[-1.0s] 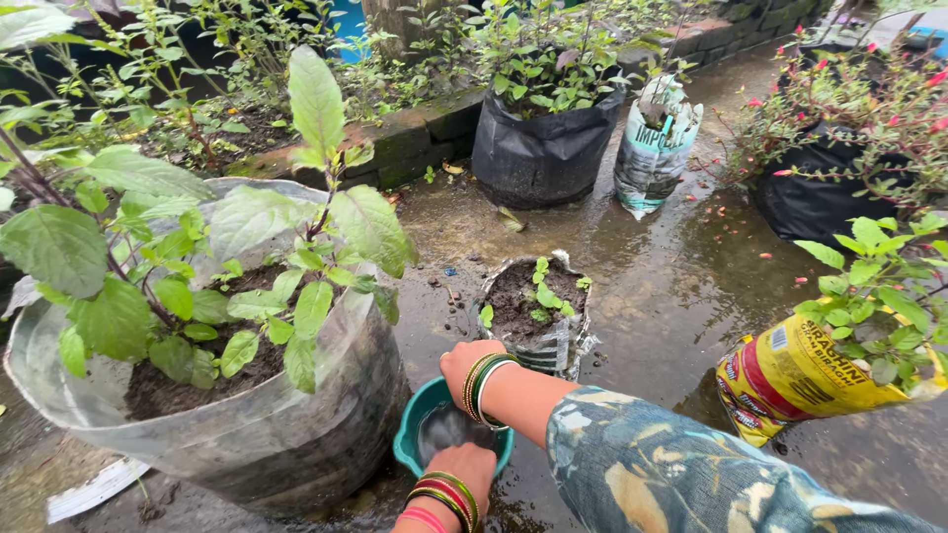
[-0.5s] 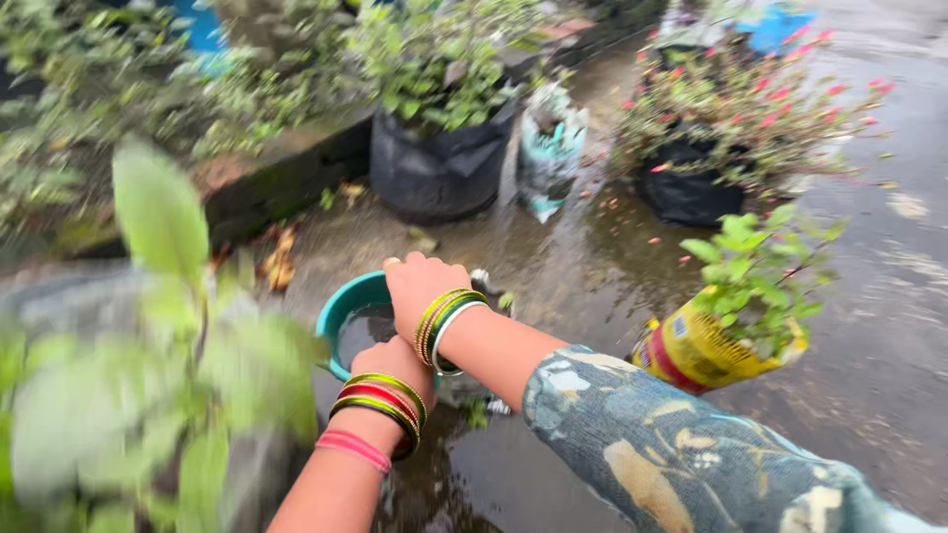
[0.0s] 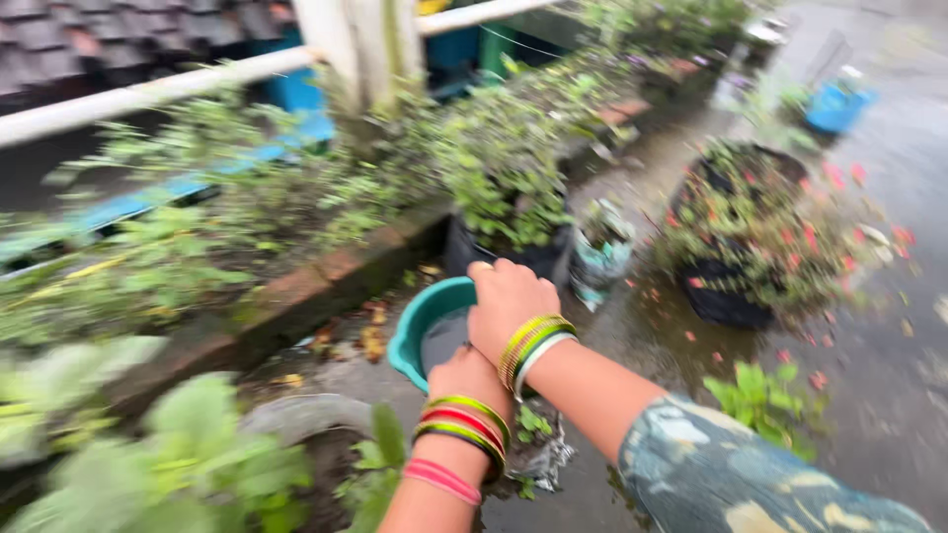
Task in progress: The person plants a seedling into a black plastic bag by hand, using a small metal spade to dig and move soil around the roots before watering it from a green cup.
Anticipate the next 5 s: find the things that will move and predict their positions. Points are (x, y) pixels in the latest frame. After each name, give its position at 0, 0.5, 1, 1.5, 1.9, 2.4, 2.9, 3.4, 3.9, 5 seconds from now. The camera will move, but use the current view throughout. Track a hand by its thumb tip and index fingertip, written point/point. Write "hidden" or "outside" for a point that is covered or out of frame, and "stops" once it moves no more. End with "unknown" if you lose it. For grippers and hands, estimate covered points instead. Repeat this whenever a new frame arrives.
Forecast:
teal-green plastic cup: (452, 338) (337, 282) hidden hidden hidden hidden hidden hidden hidden outside
left hand: (495, 372)/(483, 365) (422, 345)/(422, 307) unknown
right hand: (478, 310)/(479, 286) (362, 231)/(369, 176) unknown

